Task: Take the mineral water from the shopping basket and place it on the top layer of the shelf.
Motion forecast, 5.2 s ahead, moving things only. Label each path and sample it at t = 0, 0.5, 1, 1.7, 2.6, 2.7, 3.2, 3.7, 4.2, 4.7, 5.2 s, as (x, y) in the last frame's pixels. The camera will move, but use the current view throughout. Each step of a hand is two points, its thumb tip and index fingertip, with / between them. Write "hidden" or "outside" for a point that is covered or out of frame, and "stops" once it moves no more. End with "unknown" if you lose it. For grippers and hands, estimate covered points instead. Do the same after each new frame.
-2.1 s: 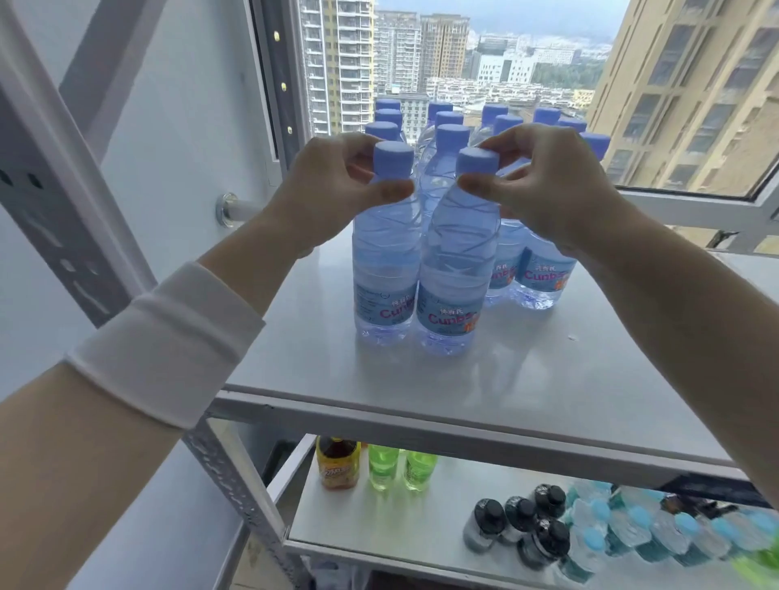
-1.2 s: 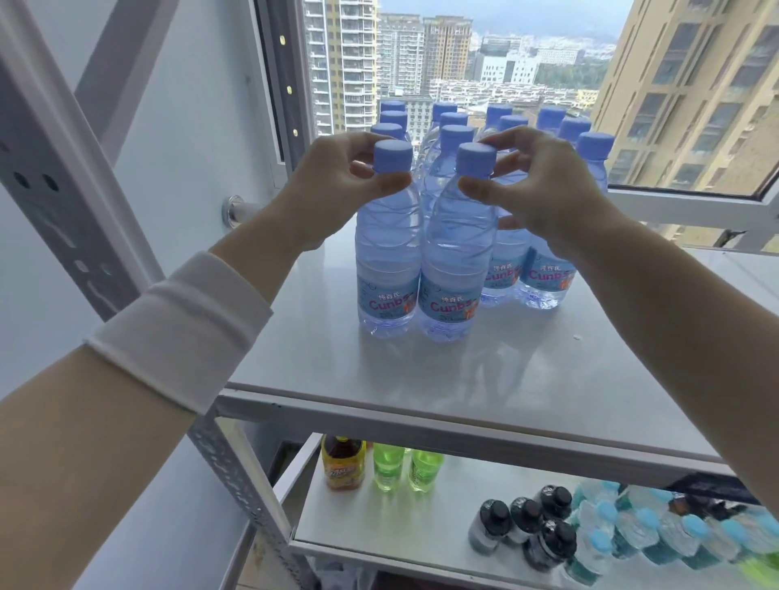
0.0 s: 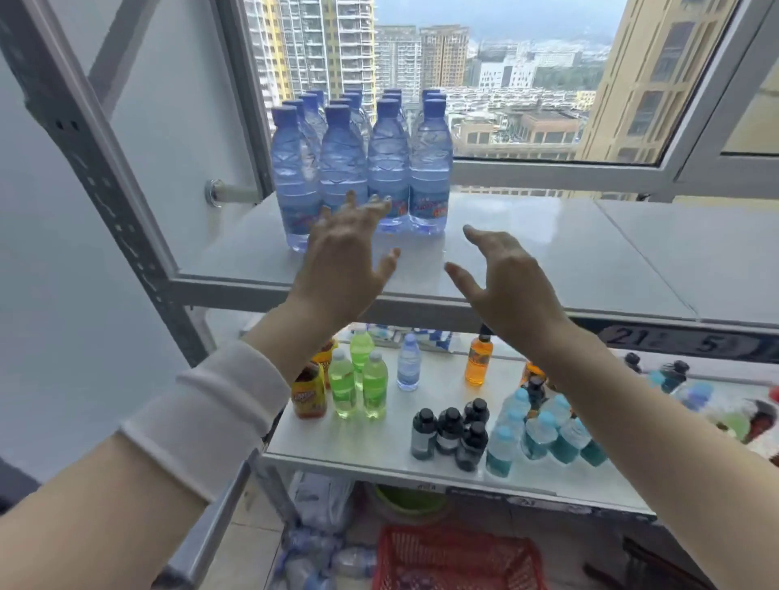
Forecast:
clear water bottle with blue cap: hidden outside outside outside outside outside outside outside outside (432, 344) (415, 207)
clear water bottle with blue cap: hidden outside outside outside outside outside outside outside (552, 561) (545, 293) (500, 187)
left hand: (394, 248)/(383, 194) (451, 466)/(445, 404) outside/(442, 574) outside outside/(412, 583) outside/(414, 585) outside/(426, 589) outside (461, 587)/(401, 542) (455, 249)/(401, 245) (445, 129)/(400, 133)
right hand: (448, 264)/(467, 220) (513, 497)/(532, 445) outside outside outside outside (494, 582)/(504, 578) (558, 564)/(573, 565) (596, 508)/(613, 513) (601, 226)/(604, 236) (521, 120)/(527, 115)

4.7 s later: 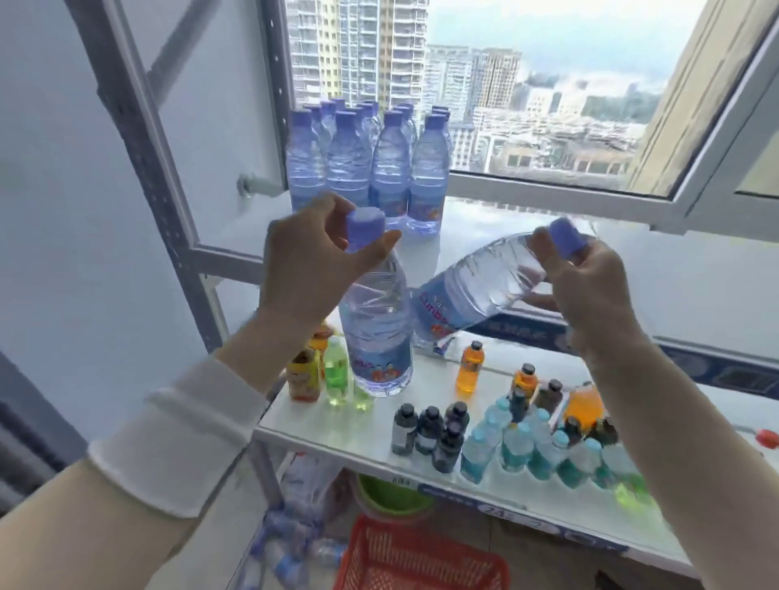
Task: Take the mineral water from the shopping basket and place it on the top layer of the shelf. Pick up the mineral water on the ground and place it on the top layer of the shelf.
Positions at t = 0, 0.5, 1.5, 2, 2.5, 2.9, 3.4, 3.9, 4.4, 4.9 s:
clear water bottle with blue cap: (375, 307) (390, 204) (390, 184) (389, 184) (389, 191) stops
clear water bottle with blue cap: (487, 282) (471, 194) (433, 188) (432, 190) stops
left hand: (397, 228)/(358, 223) (420, 137)/(385, 138) (412, 140)/(406, 118) (405, 141)/(404, 116) (398, 148)/(398, 106) (393, 164)/(393, 121) (363, 315)/(371, 271) (209, 453)/(224, 412) (165, 554)/(176, 524) (237, 587)/(232, 583)
right hand: (535, 228)/(542, 238) (490, 136)/(501, 133) (424, 140)/(439, 127) (419, 140)/(437, 122) (428, 139)/(446, 107) (427, 166)/(468, 130) (399, 339)/(439, 302) (249, 499)/(291, 463) (219, 583)/(257, 546) (271, 570)/(289, 552)

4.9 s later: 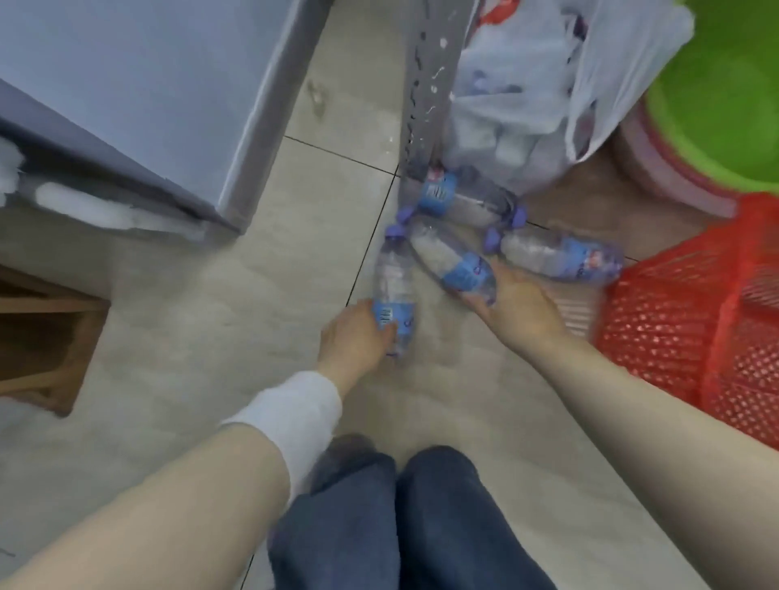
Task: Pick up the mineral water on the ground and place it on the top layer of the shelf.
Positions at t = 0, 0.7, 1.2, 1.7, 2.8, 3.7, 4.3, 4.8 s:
clear water bottle with blue cap: (394, 292) (378, 314) (433, 504) hidden hidden hidden hidden hidden
clear water bottle with blue cap: (448, 255) (452, 272) (682, 322) hidden hidden hidden hidden hidden
left hand: (393, 320)/(373, 305) (388, 297)/(369, 292) (437, 448)/(422, 391) unknown
right hand: (463, 294)/(490, 259) (430, 272)/(449, 259) (651, 340)/(703, 274) unknown

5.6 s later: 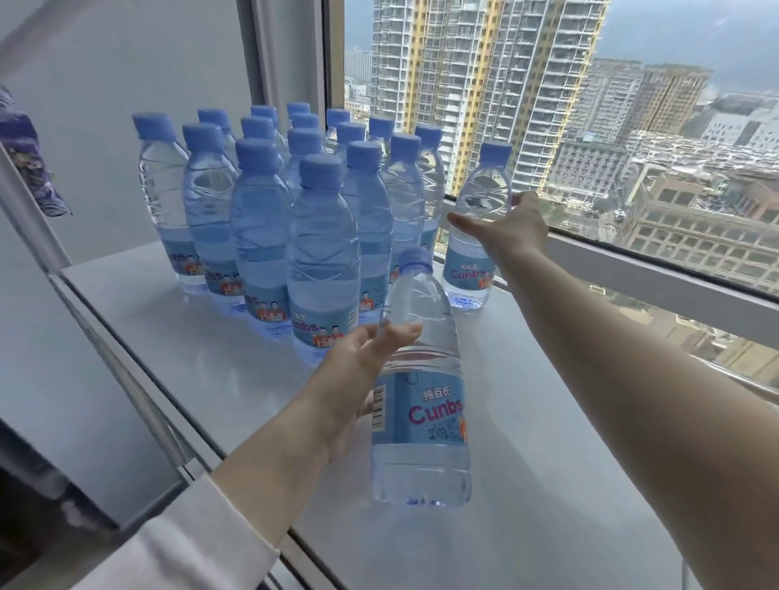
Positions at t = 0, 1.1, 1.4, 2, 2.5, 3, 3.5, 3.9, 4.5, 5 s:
clear water bottle with blue cap: (420, 383) (420, 370) (428, 364) (464, 276) (440, 240) (443, 240) (448, 255) (448, 255) (448, 255) hidden
clear water bottle with blue cap: (477, 228) (462, 216) (474, 241) (474, 241) (474, 241) (474, 241) (474, 241) hidden hidden hidden
left hand: (425, 328)/(422, 326) (424, 315)/(418, 312) (435, 310)/(425, 306) (447, 283)/(433, 267) (426, 347)/(414, 315) (416, 390)/(419, 334) (380, 407)/(392, 344) (219, 479)/(260, 397) outside outside
right hand: (449, 208)/(508, 197) (439, 208)/(491, 194) (451, 201)/(503, 199) (445, 211)/(472, 215) (408, 165)/(454, 174) (425, 170)/(459, 153) (439, 197)/(500, 150) (353, 426)/(425, 351) outside outside

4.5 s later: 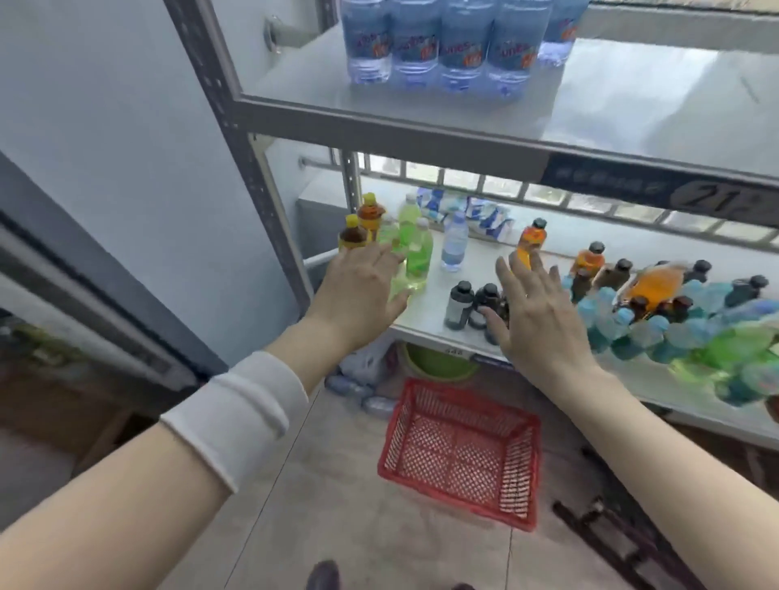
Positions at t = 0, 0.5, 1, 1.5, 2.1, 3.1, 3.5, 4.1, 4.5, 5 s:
clear water bottle with blue cap: (348, 387) (348, 387) (348, 387) (348, 387) (346, 392) (282, 420) (298, 437) (525, 390) (579, 233) (584, 120)
clear water bottle with blue cap: (381, 405) (381, 405) (381, 405) (381, 405) (380, 409) (363, 409) (393, 420) (656, 358) (735, 169) outside
left hand: (408, 286)/(401, 248) (244, 375)/(249, 348) (284, 398)/(289, 383) (337, 400)/(342, 385) (343, 398)/(345, 383) (280, 419)/(285, 419) (292, 444)/(308, 434) (531, 400)/(529, 391) (606, 222)/(592, 243) (629, 74)/(583, 128)
right hand: (484, 309)/(504, 261) (329, 443)/(346, 397) (341, 463)/(356, 423) (375, 409)/(380, 394) (376, 419)/(381, 402) (353, 407)/(372, 405) (384, 409)/(409, 410) (644, 345)/(677, 337) (729, 157)/(759, 145) outside

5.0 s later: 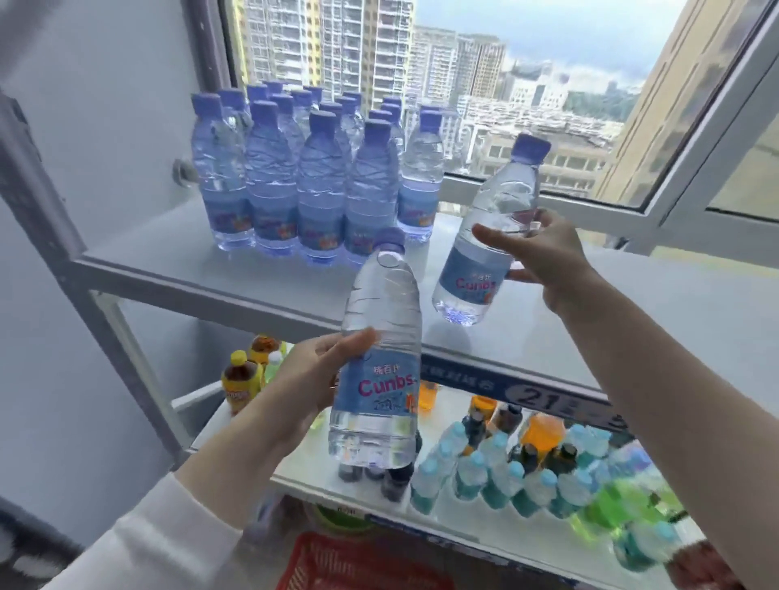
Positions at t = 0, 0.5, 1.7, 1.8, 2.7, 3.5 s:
clear water bottle with blue cap: (379, 355) (421, 293) (437, 252) (450, 241) (417, 206) (418, 209)
clear water bottle with blue cap: (489, 234) (432, 193) (425, 152) stops
left hand: (385, 346)/(392, 349) (425, 292)/(399, 303) (443, 259)/(430, 262) (455, 247)/(446, 248) (395, 146)/(398, 114) (396, 125)/(398, 115)
right hand: (473, 231)/(503, 216) (414, 193)/(441, 177) (440, 177)/(414, 193) (455, 167)/(425, 186) (416, 155)/(433, 150) (437, 151)/(445, 155)

